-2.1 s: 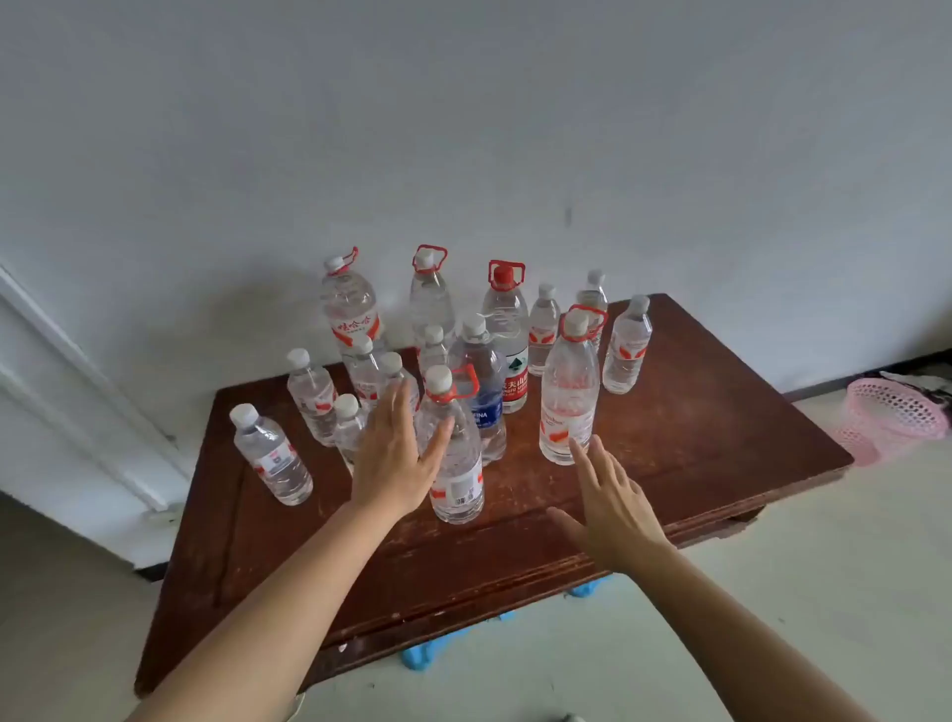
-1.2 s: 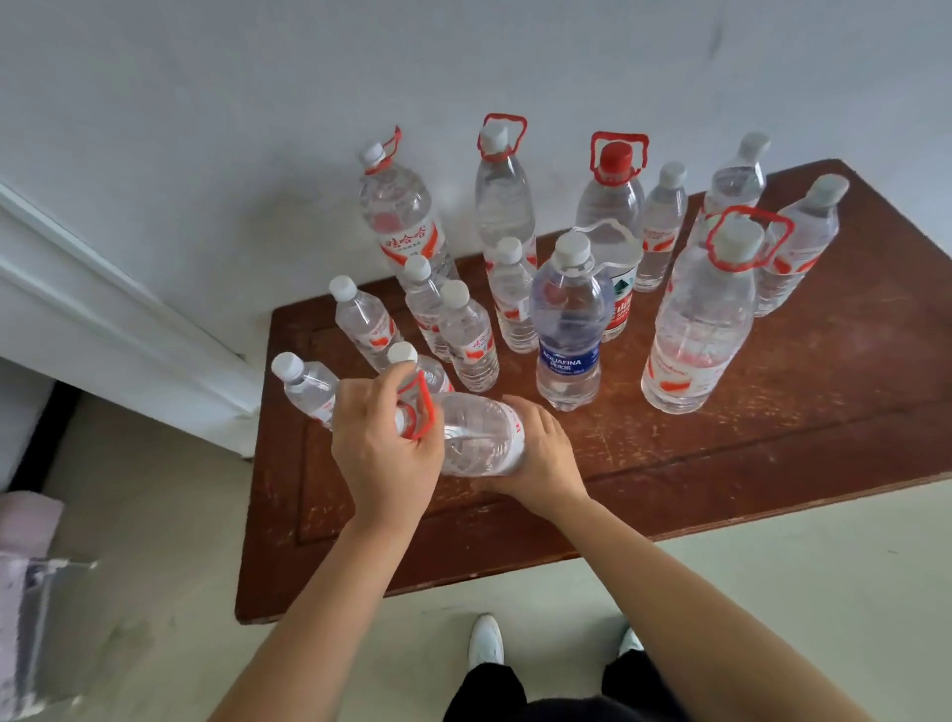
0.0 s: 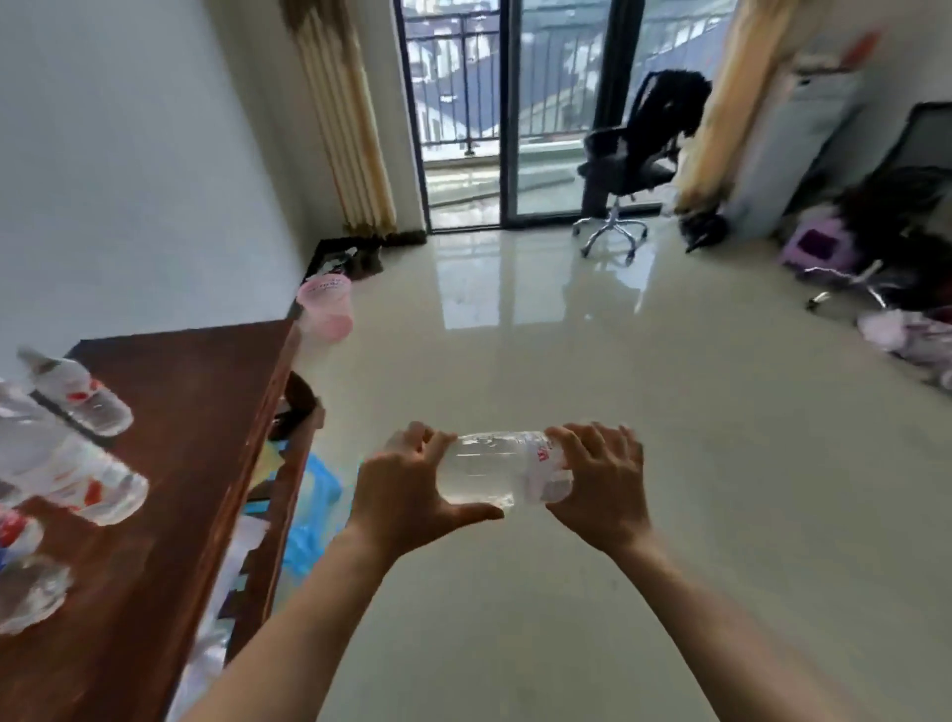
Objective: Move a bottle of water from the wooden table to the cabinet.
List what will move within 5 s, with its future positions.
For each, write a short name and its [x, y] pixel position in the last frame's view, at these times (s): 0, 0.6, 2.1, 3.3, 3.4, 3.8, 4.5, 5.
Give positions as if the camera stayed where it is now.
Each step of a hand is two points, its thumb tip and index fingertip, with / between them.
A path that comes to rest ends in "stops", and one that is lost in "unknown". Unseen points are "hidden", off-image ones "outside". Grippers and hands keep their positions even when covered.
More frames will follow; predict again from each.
large clear water bottle with red-white label and red handle: [498, 469] outside hidden hidden hidden hidden hidden hidden
left hand: [496, 517]/[451, 459] outside unknown
right hand: [544, 490]/[551, 440] outside unknown

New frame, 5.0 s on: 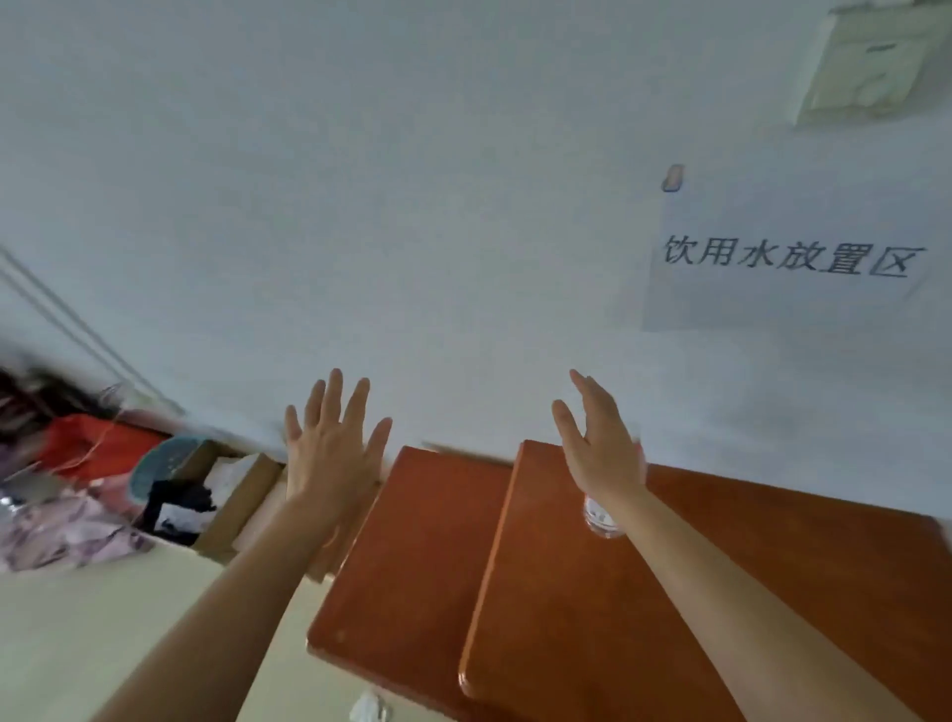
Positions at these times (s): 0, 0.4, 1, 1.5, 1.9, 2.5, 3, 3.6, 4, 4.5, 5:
left hand: [383, 419]/[360, 382] outside unknown
right hand: [558, 399]/[570, 372] [183, 653]/[190, 578] unknown

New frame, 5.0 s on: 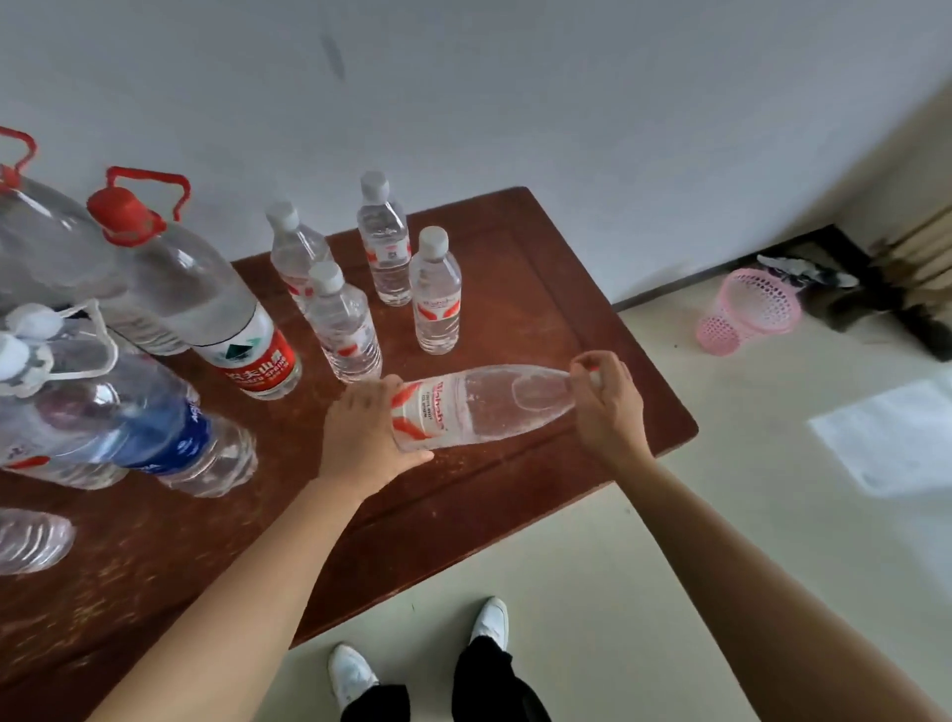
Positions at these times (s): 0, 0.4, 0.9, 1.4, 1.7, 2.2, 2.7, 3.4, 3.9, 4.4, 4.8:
large clear water bottle with red-white label and red handle: [476, 405] [478, 427] [478, 431] [425, 492] [344, 587] outside hidden hidden hidden hidden hidden
left hand: [435, 466]/[400, 391] [437, 474]/[407, 399] [437, 479]/[413, 402] [413, 561]/[364, 484] [323, 695]/[258, 622] outside unknown
right hand: [580, 365]/[572, 365] [540, 420]/[541, 385] [519, 451]/[518, 378] [465, 506]/[423, 443] [376, 592]/[316, 544] outside unknown

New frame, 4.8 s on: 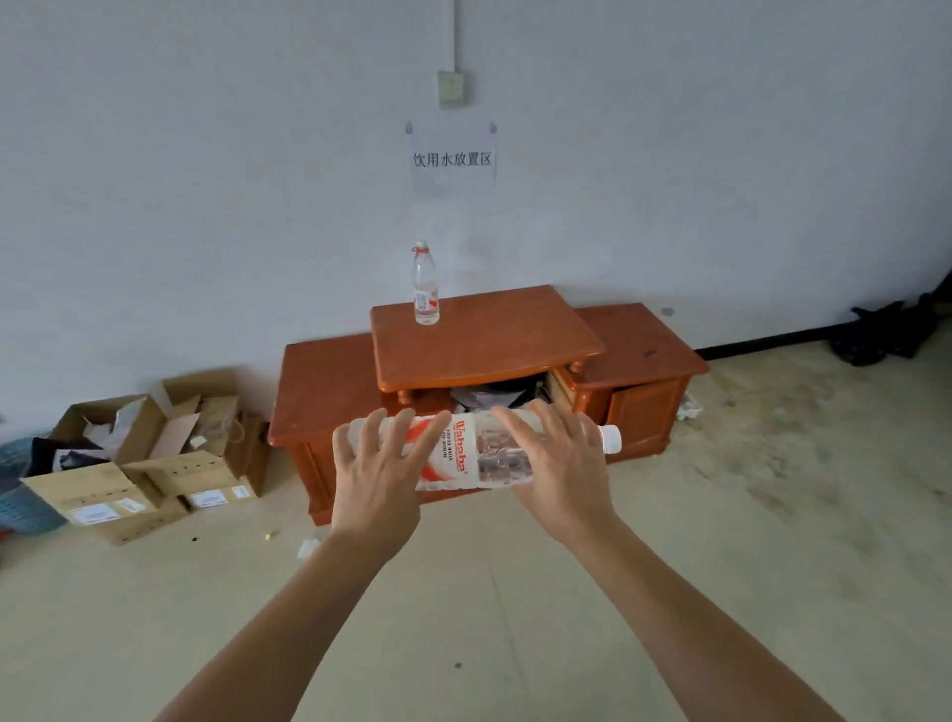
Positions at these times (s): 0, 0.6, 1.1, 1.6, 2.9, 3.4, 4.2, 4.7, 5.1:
large clear water bottle with red-white label and red handle: [479, 451] [518, 290] [491, 249] [486, 227] [470, 242] [478, 231] hidden hidden hidden
left hand: [421, 499]/[438, 414] [491, 312]/[502, 268] [470, 277]/[470, 242] [474, 263]/[462, 245] [443, 261]/[431, 237] [423, 209]/[409, 206] [235, 284]/[176, 273] outside unknown
right hand: [517, 485]/[506, 410] [533, 330]/[534, 285] [507, 278]/[499, 244] [495, 230]/[516, 201] [468, 246]/[466, 241] [461, 205]/[462, 200] [261, 264]/[229, 238] outside unknown

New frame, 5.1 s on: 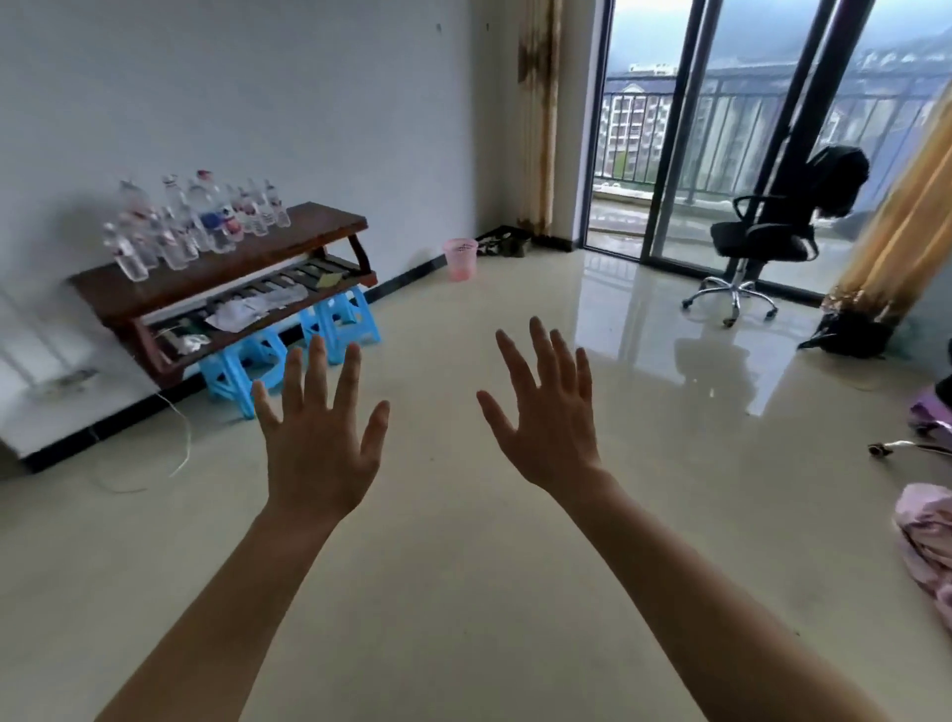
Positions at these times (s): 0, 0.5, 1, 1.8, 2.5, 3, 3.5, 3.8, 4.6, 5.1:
large Aquafina water bottle with blue label: [210, 214] [210, 214] [210, 214] [210, 214] [210, 214] [210, 214] [226, 213] [264, 227] [270, 245] [259, 250]
left hand: [380, 405]/[347, 349] [297, 326]/[268, 300] [298, 252]/[281, 240] [248, 221]/[229, 216] [223, 219]/[203, 208] [203, 208]/[181, 199] [230, 217]/[220, 214] [255, 225]/[249, 220] [249, 239]/[255, 226] [246, 242]/[239, 231]
right hand: [487, 393]/[505, 335] [369, 311]/[372, 273] [353, 238]/[356, 212] [283, 197]/[285, 190] [252, 192]/[253, 178] [196, 168]/[192, 157] [219, 178]/[220, 176] [274, 197]/[279, 201] [276, 233]/[268, 221] [265, 236]/[254, 227]

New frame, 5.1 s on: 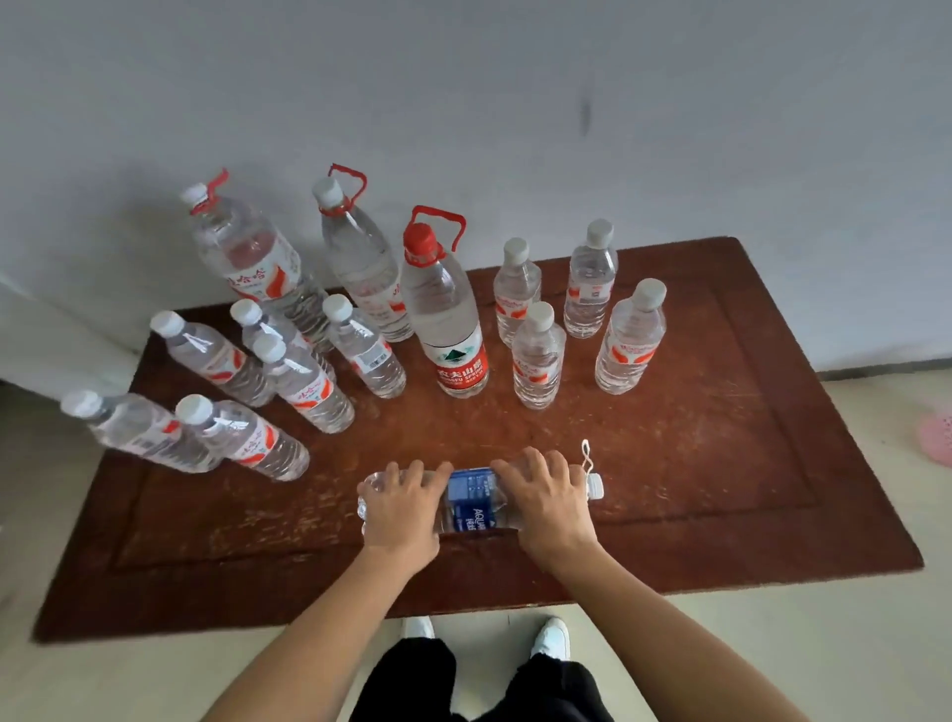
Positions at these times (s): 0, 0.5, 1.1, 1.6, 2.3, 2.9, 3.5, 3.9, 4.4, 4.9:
large Aquafina water bottle with blue label: [479, 499] [252, 641] outside outside hidden hidden hidden hidden hidden hidden
left hand: [440, 524]/[445, 454] outside/[152, 661] outside unknown
right hand: [505, 517]/[495, 458] [285, 650]/[209, 614] outside unknown

